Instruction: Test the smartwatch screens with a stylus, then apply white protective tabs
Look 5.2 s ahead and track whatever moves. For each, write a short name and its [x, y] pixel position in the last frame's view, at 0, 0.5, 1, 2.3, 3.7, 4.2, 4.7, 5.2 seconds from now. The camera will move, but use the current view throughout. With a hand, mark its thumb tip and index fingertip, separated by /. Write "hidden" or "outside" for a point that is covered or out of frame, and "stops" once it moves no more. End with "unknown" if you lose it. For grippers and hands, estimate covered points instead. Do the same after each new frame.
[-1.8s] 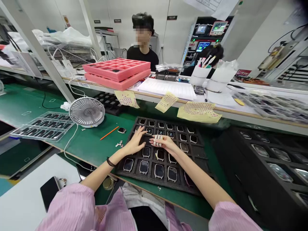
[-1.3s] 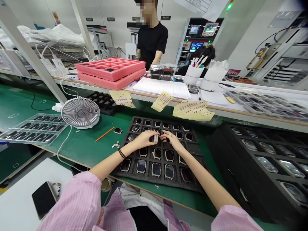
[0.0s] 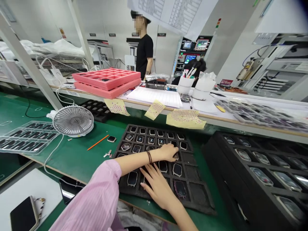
stack of silver smartwatches: [176, 155] [179, 167] [179, 167] [156, 165] [136, 161] [137, 161] [136, 163] [135, 169]
small white protective tab: hidden hidden hidden hidden [110, 155] [121, 157] [126, 166] hidden
left hand: [177, 159]/[177, 152] [181, 173]/[184, 164] [179, 172]/[185, 165] [151, 167]/[156, 161] [107, 155]/[108, 155] [118, 158]/[122, 157] [125, 165]/[128, 169] [126, 173]/[127, 172]
right hand: [141, 184]/[139, 169] [142, 184]/[139, 170] [143, 183]/[140, 170] [153, 193]/[144, 186] [140, 154]/[135, 151] [141, 154]/[133, 151] [140, 155]/[132, 154] [134, 162]/[130, 157]

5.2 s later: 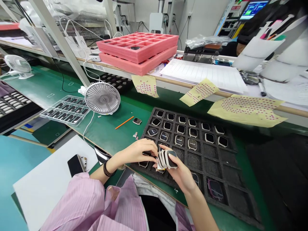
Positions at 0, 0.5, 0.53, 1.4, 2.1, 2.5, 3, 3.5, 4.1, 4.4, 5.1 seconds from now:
stack of silver smartwatches: [167, 159] [163, 158] [164, 158] [167, 157] [162, 165] [155, 167] [162, 161] [166, 162] [163, 167] [163, 167] [154, 170]
left hand: [159, 163]/[157, 160] [140, 136]/[140, 136] [138, 133]/[139, 134] [156, 158]/[159, 160] [158, 166]/[157, 158] [144, 143]/[142, 140] [135, 137]/[134, 140] [159, 162]/[163, 163] [159, 164]/[161, 166] [159, 162]/[162, 165] [151, 170]/[150, 159]
right hand: [167, 153]/[159, 144] [165, 152]/[158, 141] [166, 151]/[159, 141] [170, 148]/[159, 142] [163, 156]/[153, 155] [158, 159]/[148, 150] [166, 153]/[158, 145] [167, 152]/[156, 151] [165, 155]/[156, 161] [164, 155]/[155, 161] [153, 162]/[145, 159]

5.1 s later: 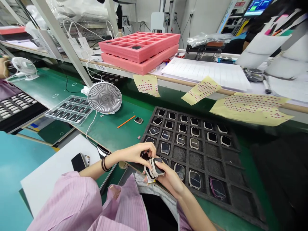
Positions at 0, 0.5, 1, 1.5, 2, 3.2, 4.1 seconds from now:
stack of silver smartwatches: [155, 168] [163, 156] [163, 156] [164, 157] [164, 156] [168, 156] [174, 153]
small white protective tab: [139, 137] [139, 135] [158, 151] [160, 153] hidden hidden hidden
left hand: [152, 168]/[151, 157] [138, 137]/[140, 137] [162, 151]/[160, 153] [162, 153]/[161, 152] [160, 161]/[163, 148] [163, 171]/[166, 150] [168, 151]/[180, 144]
right hand: [154, 160]/[147, 157] [166, 149]/[158, 143] [166, 150]/[159, 141] [165, 151]/[160, 142] [165, 151]/[160, 143] [169, 152]/[167, 142] [168, 152]/[183, 135]

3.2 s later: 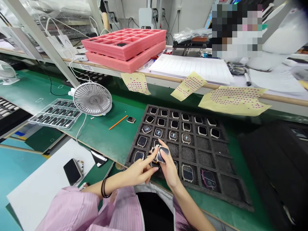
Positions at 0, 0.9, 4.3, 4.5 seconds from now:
stack of silver smartwatches: [160, 154] [166, 150] hidden [176, 144]
left hand: [156, 169]/[158, 148] [160, 149]/[171, 141] [156, 128]/[160, 121] [157, 134]/[161, 125]
right hand: [161, 150]/[159, 140] [160, 150]/[174, 132] unknown

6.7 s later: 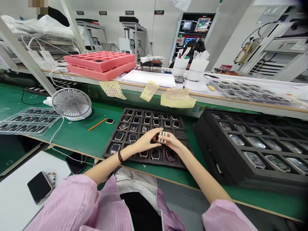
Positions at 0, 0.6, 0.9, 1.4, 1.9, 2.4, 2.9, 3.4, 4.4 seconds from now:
orange stylus: [98, 124] [98, 124] [98, 124] [98, 124] [98, 124] [100, 122] [99, 124] [98, 122] [107, 115]
silver smartwatch with black screen: [130, 112] [130, 112] [130, 112] [130, 112] [130, 112] [130, 112] [128, 113] [124, 109] [107, 102]
left hand: [159, 145]/[163, 131] [155, 144]/[160, 135] [161, 134]/[161, 124] [165, 132]/[169, 128] [126, 119]/[129, 118] [98, 125]/[98, 123] [96, 126]/[98, 125] [98, 122]/[101, 125] [106, 114]/[111, 121]
right hand: [159, 137]/[156, 135] [164, 135]/[162, 128] [165, 137]/[165, 132] [169, 136]/[169, 136] [165, 148]/[163, 138] [165, 125]/[164, 120] [129, 112]/[131, 112] [122, 110]/[126, 111] [107, 103]/[111, 107]

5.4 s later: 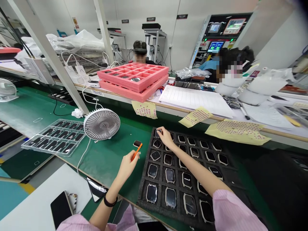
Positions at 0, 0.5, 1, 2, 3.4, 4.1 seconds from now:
orange stylus: [136, 152] [133, 154] [158, 150] [148, 145] [145, 157] [163, 154]
silver smartwatch with black screen: [171, 137] [168, 135] [164, 142] [164, 143] [169, 136] hidden
silver smartwatch with black screen: [181, 139] [181, 139] [181, 139] [181, 139] [179, 138] [168, 147]
left hand: [139, 152]/[137, 159] [135, 155]/[135, 159] [158, 151]/[158, 159] [151, 147]/[149, 155] [145, 157]/[145, 163] [162, 155]/[164, 163]
right hand: [158, 130]/[157, 130] [167, 135]/[167, 134] [161, 137]/[161, 139] [165, 138]/[164, 138] [176, 136]/[178, 135] [165, 140]/[165, 143]

